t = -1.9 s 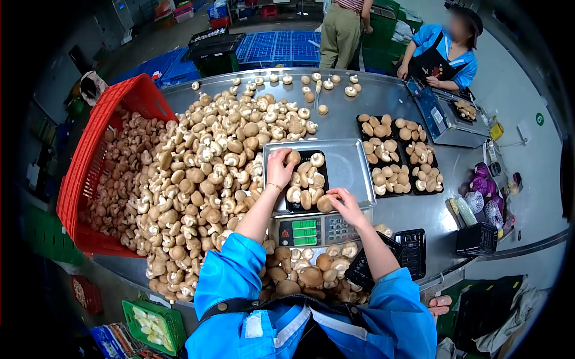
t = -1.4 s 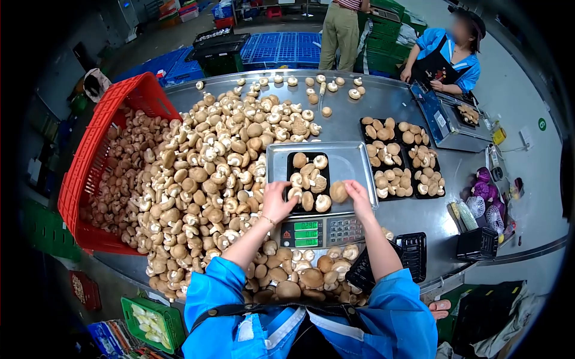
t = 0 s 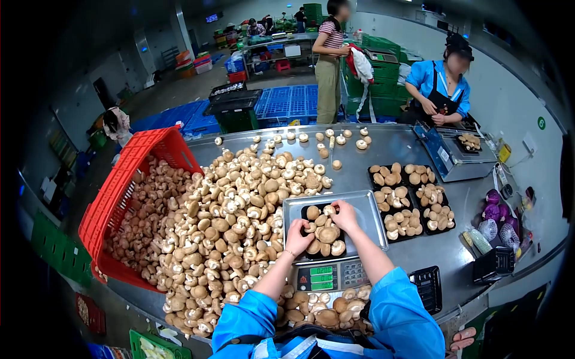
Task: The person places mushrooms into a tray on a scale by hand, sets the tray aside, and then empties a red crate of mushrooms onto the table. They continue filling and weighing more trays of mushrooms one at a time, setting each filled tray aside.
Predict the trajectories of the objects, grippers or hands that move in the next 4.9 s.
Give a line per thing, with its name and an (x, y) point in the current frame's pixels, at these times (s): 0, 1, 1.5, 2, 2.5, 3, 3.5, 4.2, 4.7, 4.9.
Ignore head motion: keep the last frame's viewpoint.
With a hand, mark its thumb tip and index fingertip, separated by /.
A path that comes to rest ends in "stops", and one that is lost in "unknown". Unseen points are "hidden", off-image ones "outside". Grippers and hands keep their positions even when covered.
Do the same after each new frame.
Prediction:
black tray filled with mushrooms: (323, 231) (323, 234) (325, 235) (389, 246) (450, 251) (445, 240) (437, 219) stops
left hand: (311, 234)/(306, 230) (320, 226)/(309, 212) (322, 228)/(309, 220) (360, 245)/(347, 228) (338, 270)/(331, 254) (355, 268)/(347, 250) (343, 269)/(333, 254) (357, 278)/(351, 264) (325, 295)/(318, 281) (301, 300)/(293, 287)
right hand: (332, 213)/(334, 206) (334, 213)/(328, 209) (339, 231)/(341, 226) (411, 247)/(409, 239) (454, 259)/(456, 256) (448, 247)/(453, 249) (439, 230)/(442, 232) (437, 295)/(442, 299) stops

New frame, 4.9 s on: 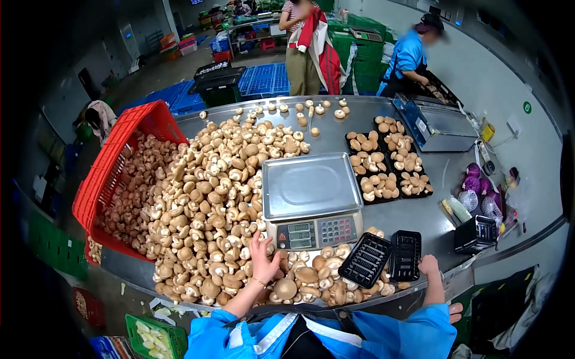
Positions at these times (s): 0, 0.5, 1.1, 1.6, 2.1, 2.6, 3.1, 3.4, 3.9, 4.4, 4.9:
black plastic tray: (405, 256) (405, 255) (404, 256) (405, 256) (308, 254) (241, 208) (236, 207) (236, 207) (245, 207) stops
handful of mushrooms: hidden hidden hidden hidden hidden hidden (164, 188) (184, 184) (223, 197) (223, 201) (222, 211)
left hand: (279, 253)/(271, 239) (272, 255)/(264, 243) (279, 256)/(273, 243) (280, 254)/(273, 243) (303, 263)/(302, 249) (232, 240)/(225, 231) (180, 184)/(166, 181) (195, 182)/(185, 184) (236, 206)/(222, 187) (227, 210)/(215, 193) (229, 218)/(213, 201)
right hand: (418, 262)/(421, 264) (419, 261)/(422, 264) (419, 262)/(422, 265) (423, 261)/(426, 265) (335, 255)/(343, 259) (259, 206)/(260, 183) (244, 205)/(248, 185) (246, 207)/(250, 188) (249, 211)/(254, 193) (247, 211)/(253, 195) (248, 208)/(250, 200)

